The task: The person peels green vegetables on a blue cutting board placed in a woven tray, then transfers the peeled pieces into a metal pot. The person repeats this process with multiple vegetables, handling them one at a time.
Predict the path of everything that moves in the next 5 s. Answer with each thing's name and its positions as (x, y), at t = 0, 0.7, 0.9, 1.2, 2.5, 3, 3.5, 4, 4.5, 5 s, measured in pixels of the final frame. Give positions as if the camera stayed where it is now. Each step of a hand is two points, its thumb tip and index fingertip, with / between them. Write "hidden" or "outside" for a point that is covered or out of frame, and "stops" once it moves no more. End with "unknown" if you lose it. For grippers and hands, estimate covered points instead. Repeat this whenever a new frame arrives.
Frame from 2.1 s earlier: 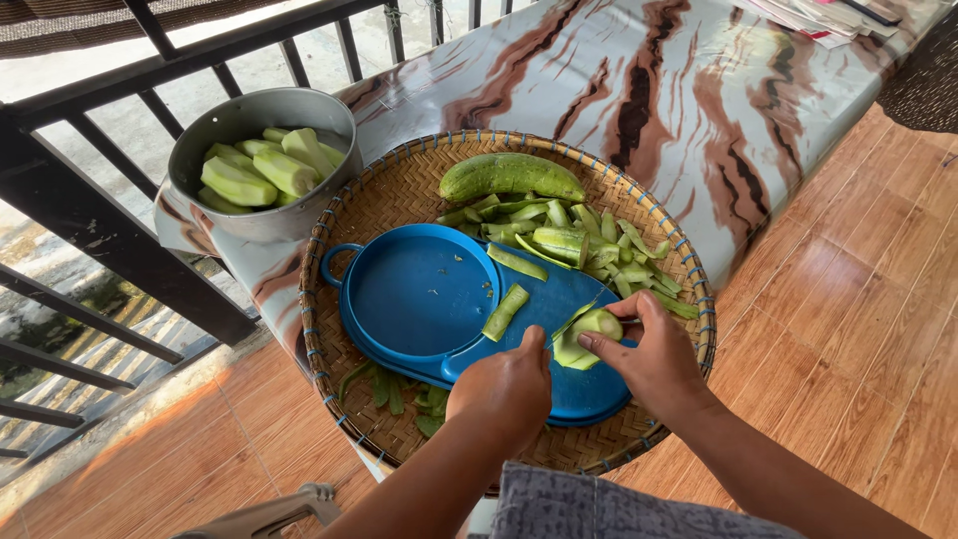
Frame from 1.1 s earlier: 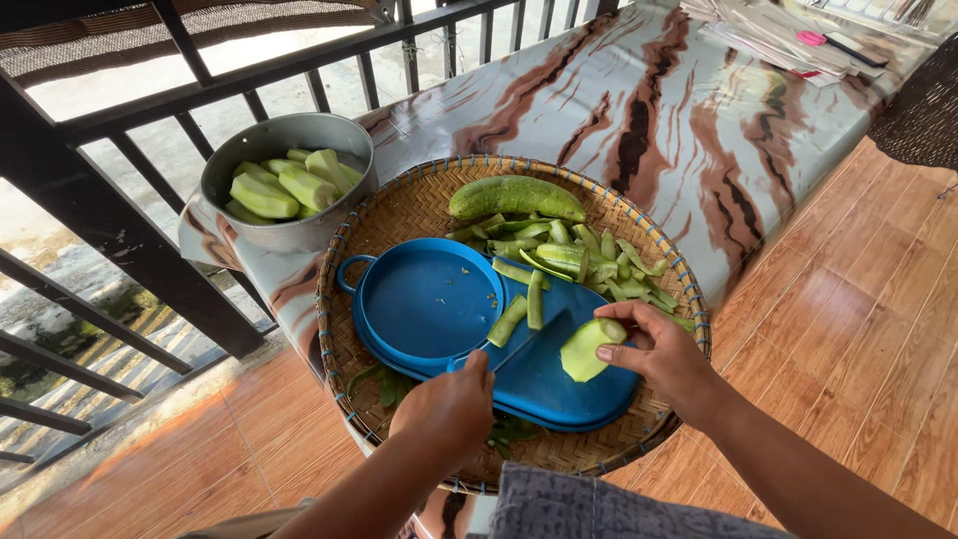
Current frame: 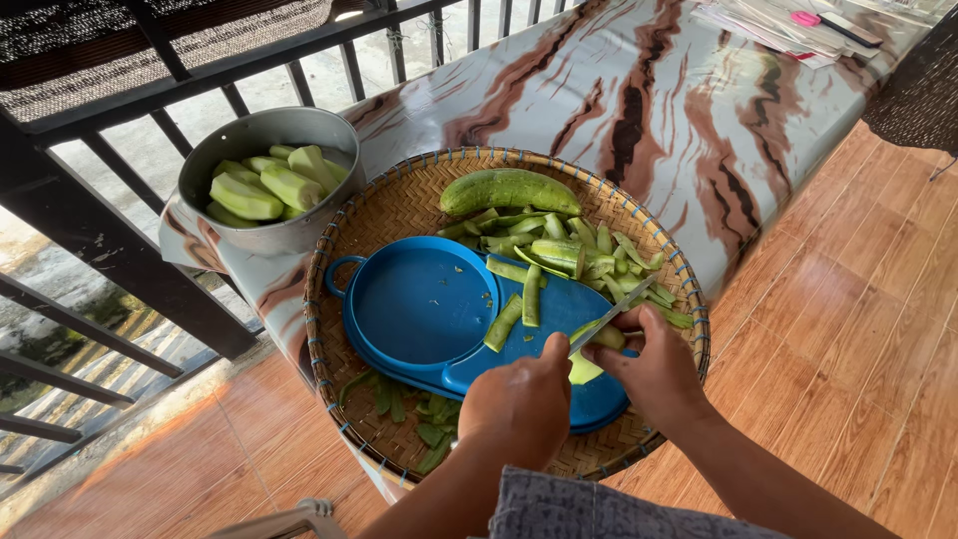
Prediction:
steel kitchen knife: (596, 326) (552, 359) (555, 360) (539, 374) (604, 314) (574, 331) (559, 350) (526, 369) (562, 344) (590, 325)
left hand: (567, 370)/(550, 369) (533, 391)/(517, 400) (537, 388)/(524, 394) (510, 406)/(499, 409) (575, 355)/(560, 349) (562, 358)/(545, 361) (545, 367)/(532, 374) (497, 401)/(480, 407) (546, 365)/(523, 377) (560, 369)/(540, 371)
right hand: (587, 347)/(613, 328) (590, 348)/(615, 327) (588, 349)/(614, 326) (597, 338)/(623, 319) (586, 337)/(616, 321) (589, 340)/(614, 321) (589, 339)/(614, 320) (598, 327)/(620, 314) (590, 337)/(606, 306) (582, 341)/(609, 324)

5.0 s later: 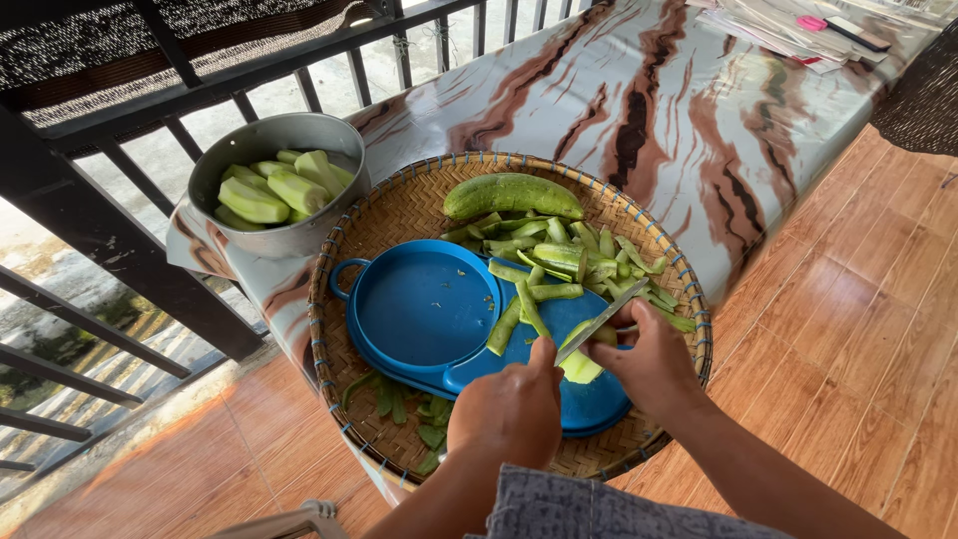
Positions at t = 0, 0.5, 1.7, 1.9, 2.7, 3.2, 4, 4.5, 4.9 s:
steel kitchen knife: (587, 329) (563, 348) (533, 369) (549, 348) (586, 329) (569, 344) (539, 379) (552, 359) (554, 376)
left hand: (557, 373)/(538, 375) (548, 380)/(530, 387) (513, 402)/(496, 416) (532, 378)/(515, 394) (566, 368)/(549, 372) (549, 372)/(537, 372) (503, 436)/(496, 422) (533, 388)/(518, 404) (541, 410)/(525, 421)
right hand: (580, 345)/(608, 328) (585, 344)/(610, 326) (596, 332)/(612, 309) (595, 353)/(594, 311) (588, 348)/(614, 325) (587, 353)/(612, 331) (586, 354)/(611, 333) (583, 367)/(603, 330) (584, 368)/(605, 337)

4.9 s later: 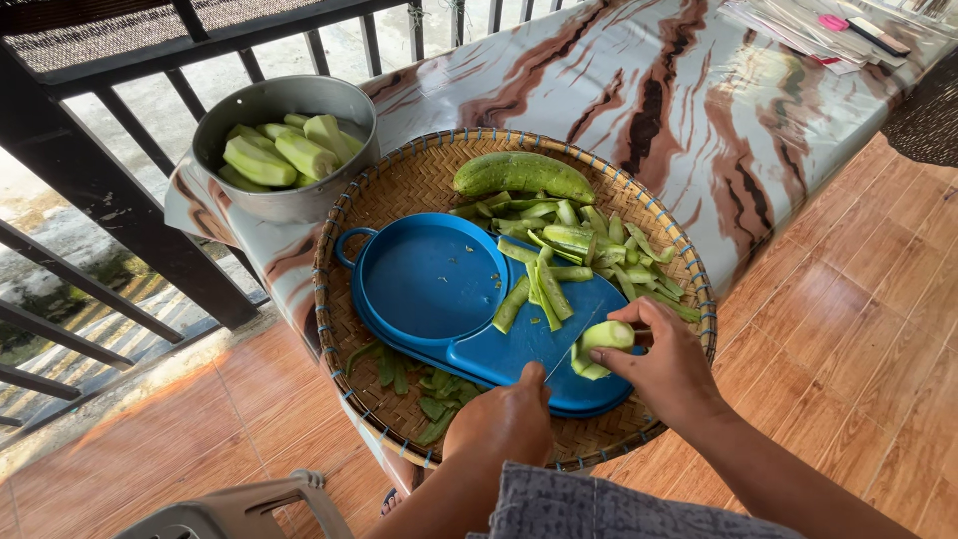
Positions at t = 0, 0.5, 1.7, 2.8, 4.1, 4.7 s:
steel kitchen knife: (563, 359) (533, 327) (615, 269) (718, 229) (685, 197) (671, 223)
pale green gourd piece: (602, 347) (608, 324) (618, 301) (647, 246) (634, 260) (638, 261)
left hand: (548, 392)/(530, 403) (513, 356)/(500, 378) (602, 296)/(585, 270) (640, 284)/(650, 240) (617, 246)/(621, 195) (633, 255)/(613, 203)
right hand: (591, 354)/(614, 324) (629, 330)/(627, 303) (641, 277)/(612, 279) (684, 202)/(635, 212) (656, 210)/(628, 221) (680, 221)/(628, 220)

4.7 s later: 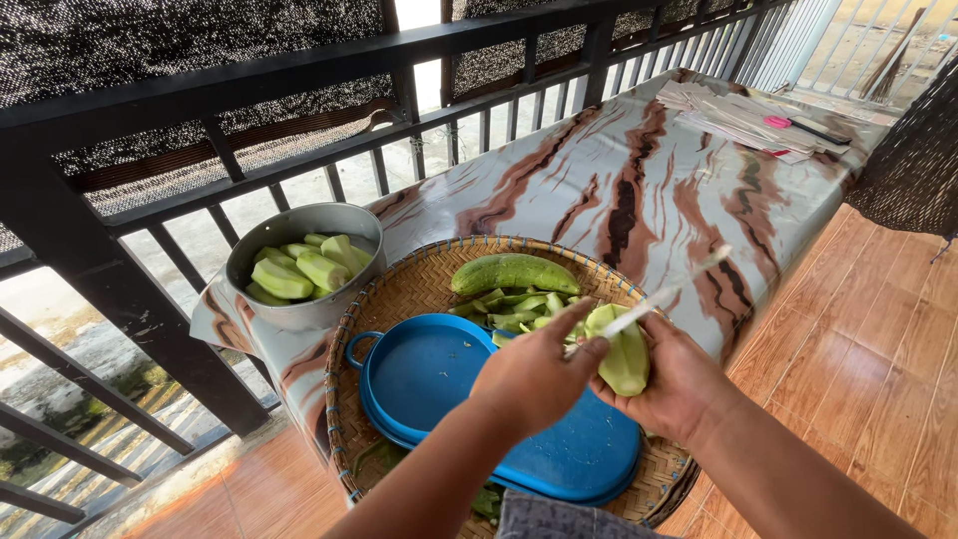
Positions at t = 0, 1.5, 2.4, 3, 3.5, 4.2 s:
steel kitchen knife: (629, 317) (529, 294) (452, 379) stops
pale green gourd piece: (618, 349) (580, 343) (481, 335) (366, 270) (328, 268) (270, 238)
left hand: (602, 346)/(585, 301) (503, 325)/(501, 304) (448, 330)/(443, 315) (336, 265)/(332, 256) (294, 246)/(299, 244) (364, 270)/(364, 265)
right hand: (649, 311)/(605, 313) (596, 301)/(559, 316) (474, 319)/(470, 322) (344, 266)/(351, 251) (310, 250)/(312, 242) (380, 283)/(382, 266)

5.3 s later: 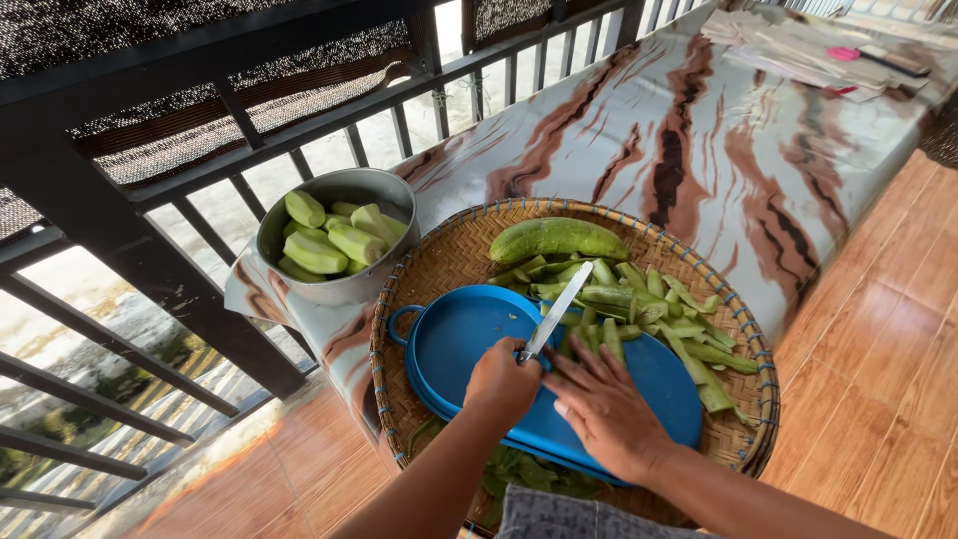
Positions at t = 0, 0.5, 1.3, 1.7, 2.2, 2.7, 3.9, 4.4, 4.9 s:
steel kitchen knife: (551, 319) (558, 307) (568, 309) (600, 381) (575, 287) (630, 352) (645, 375) (634, 373) (607, 375)
green gourd piece with striped skin: (608, 298) (608, 298) (641, 257) (706, 236) (725, 295) (674, 414) (664, 399) (656, 376) (654, 374)
bunch of green peel strips: (596, 335) (628, 297) (660, 310) stops
left hand: (531, 360)/(522, 347) (536, 349)/(530, 341) (552, 343)/(547, 335) (604, 389)/(581, 387) (549, 305)/(543, 312) (615, 374)/(605, 375) (601, 430)/(598, 414) (581, 432)/(587, 408) (583, 408)/(575, 412)
right hand: (560, 406)/(537, 372) (624, 331)/(611, 301) (669, 295)/(647, 252) (679, 273)/(718, 226) (666, 315)/(699, 286) (634, 415)/(639, 361) (624, 398)/(655, 369) (630, 398)/(659, 372) (632, 400)/(651, 366)

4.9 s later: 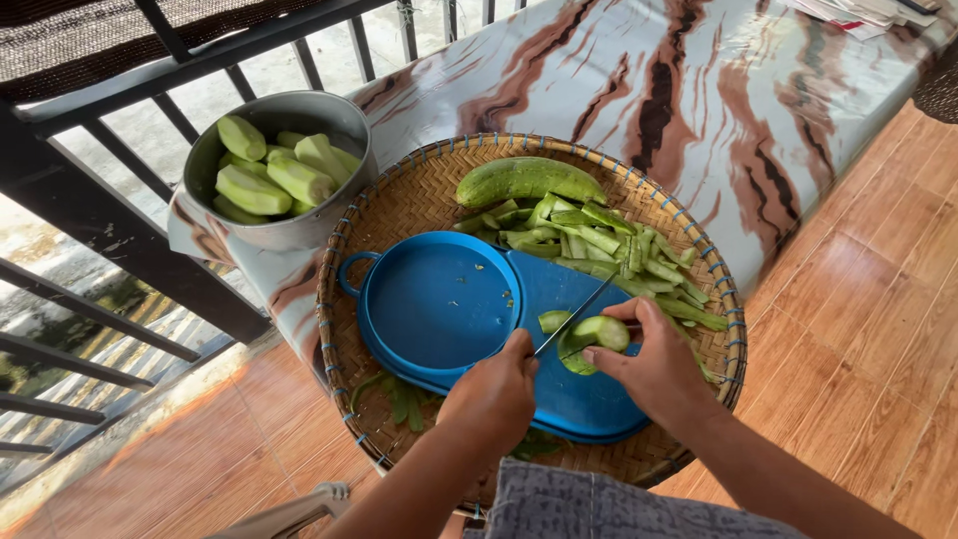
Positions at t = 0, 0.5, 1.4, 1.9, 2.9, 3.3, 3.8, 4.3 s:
steel kitchen knife: (561, 328) (570, 332) (541, 373) (603, 355) (570, 347) (545, 378) (573, 371) (609, 338)
left hand: (535, 361)/(527, 364) (549, 370)/(546, 363) (508, 423)/(497, 425) (575, 401)/(558, 398) (548, 380)/(545, 367) (517, 422)/(504, 426) (567, 392)/(550, 392) (558, 401)/(558, 376)
right hand: (587, 352)/(610, 317) (582, 357)/(602, 323) (610, 348)/(616, 307) (604, 357)/(627, 324) (598, 355)/(626, 329) (604, 356)/(629, 328) (605, 353)/(627, 321) (604, 355)/(628, 329)

